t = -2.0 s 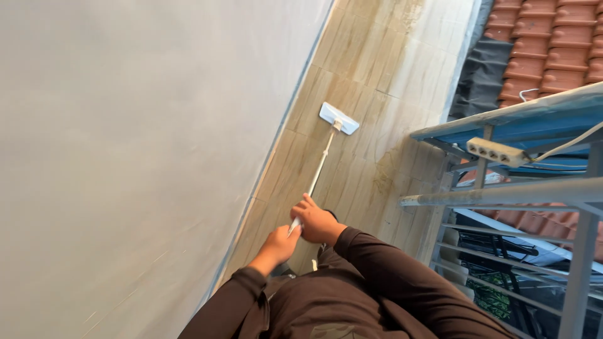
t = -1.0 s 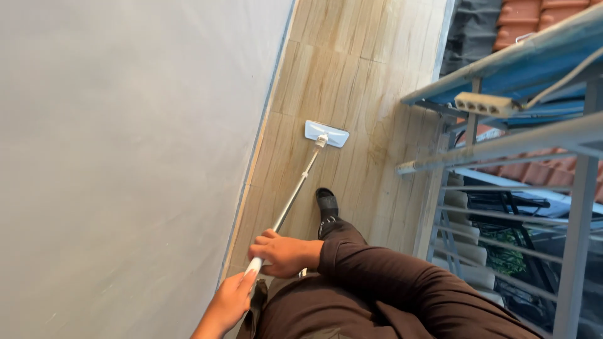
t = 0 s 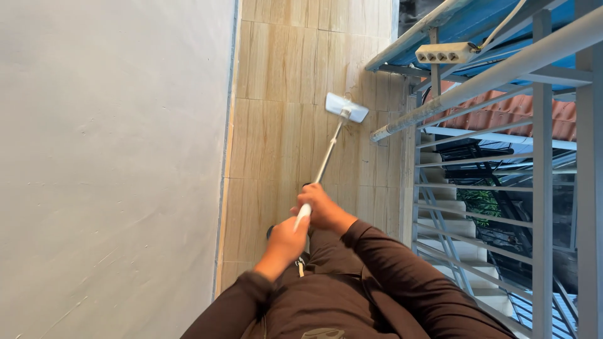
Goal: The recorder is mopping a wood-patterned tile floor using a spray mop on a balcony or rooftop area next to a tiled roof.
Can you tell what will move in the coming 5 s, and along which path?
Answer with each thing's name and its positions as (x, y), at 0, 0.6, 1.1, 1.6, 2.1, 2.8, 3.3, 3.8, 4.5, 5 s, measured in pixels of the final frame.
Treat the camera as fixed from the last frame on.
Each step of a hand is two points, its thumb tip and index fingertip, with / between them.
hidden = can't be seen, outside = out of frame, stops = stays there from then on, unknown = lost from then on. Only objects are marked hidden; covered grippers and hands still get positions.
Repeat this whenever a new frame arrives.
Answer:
white spray mop with metal pole: (329, 153) (315, 166) (322, 145) (324, 137) (314, 154) (330, 126) (325, 153) (312, 158) (322, 150) (315, 153)
left hand: (306, 217)/(301, 230) (272, 251)/(271, 262) (292, 212)/(288, 223) (292, 206)/(292, 219) (275, 227)/(274, 248) (290, 187)/(297, 204) (290, 232)/(286, 222) (266, 250)/(265, 248) (278, 237)/(280, 230) (274, 240)/(274, 236)
right hand: (293, 213)/(302, 210) (279, 251)/(275, 243) (285, 214)/(293, 207) (283, 207)/(294, 200) (272, 224)/(277, 218) (287, 192)/(297, 186) (274, 227)/(287, 219) (269, 233)/(265, 228) (268, 222)/(278, 215) (257, 231)/(269, 223)

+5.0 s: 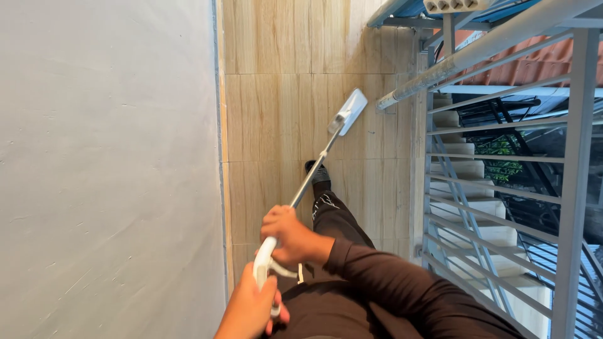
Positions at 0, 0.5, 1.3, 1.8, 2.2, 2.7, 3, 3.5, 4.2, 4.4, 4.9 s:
white spray mop with metal pole: (318, 165) (327, 144) (299, 171) (306, 183) (340, 141) (350, 150) (350, 177) (367, 156) (355, 146) (358, 128) (354, 144)
left hand: (278, 269)/(278, 261) (290, 252)/(288, 242) (255, 296)/(254, 288) (274, 312)/(269, 300) (326, 239)/(313, 225) (334, 248)/(322, 238) (321, 282)/(309, 264) (340, 261)/(326, 241) (341, 251)/(327, 241) (346, 238)/(331, 230) (346, 250)/(332, 240)
right hand: (259, 258)/(271, 247) (279, 228)/(287, 221) (253, 270)/(253, 263) (270, 284)/(266, 278) (304, 222)/(315, 210) (310, 230)/(322, 221) (298, 252)/(311, 244) (316, 235)/(327, 226) (317, 231)/(327, 220) (322, 216)/(332, 205) (319, 231)/(329, 220)

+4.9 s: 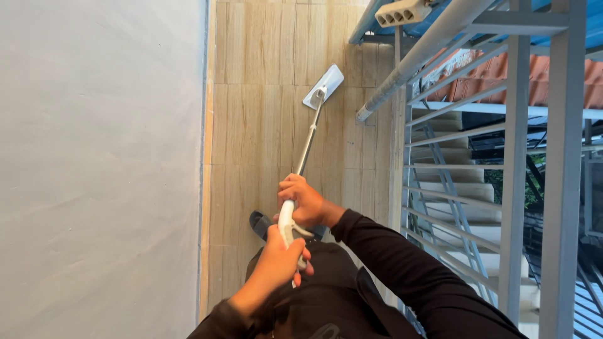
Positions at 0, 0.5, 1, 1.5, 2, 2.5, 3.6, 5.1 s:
white spray mop with metal pole: (310, 137) (302, 167) (303, 171) (307, 123) (300, 118) (287, 84) (341, 7) (216, 133)
left hand: (301, 240)/(291, 231) (289, 256)/(280, 251) (266, 297)/(261, 262) (289, 218)/(276, 208) (281, 208)/(270, 211) (258, 178)/(248, 179) (324, 52)/(314, 61) (154, 227)/(155, 239)
right hand: (275, 221)/(286, 210) (259, 236)/(275, 228) (263, 264)/(276, 250) (282, 192)/(287, 189) (279, 192)/(280, 189) (262, 163)/(263, 157) (323, 54)/(327, 50) (179, 203)/(182, 201)

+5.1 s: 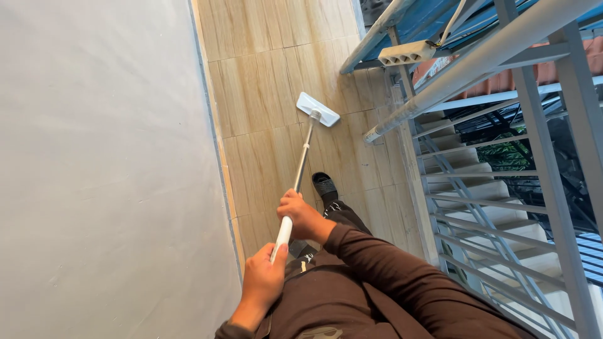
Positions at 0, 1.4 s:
white spray mop with metal pole: (304, 156) (335, 49)
left hand: (283, 245)/(281, 257) (339, 82)/(342, 102)
right hand: (282, 226)/(286, 222) (332, 96)/(339, 88)

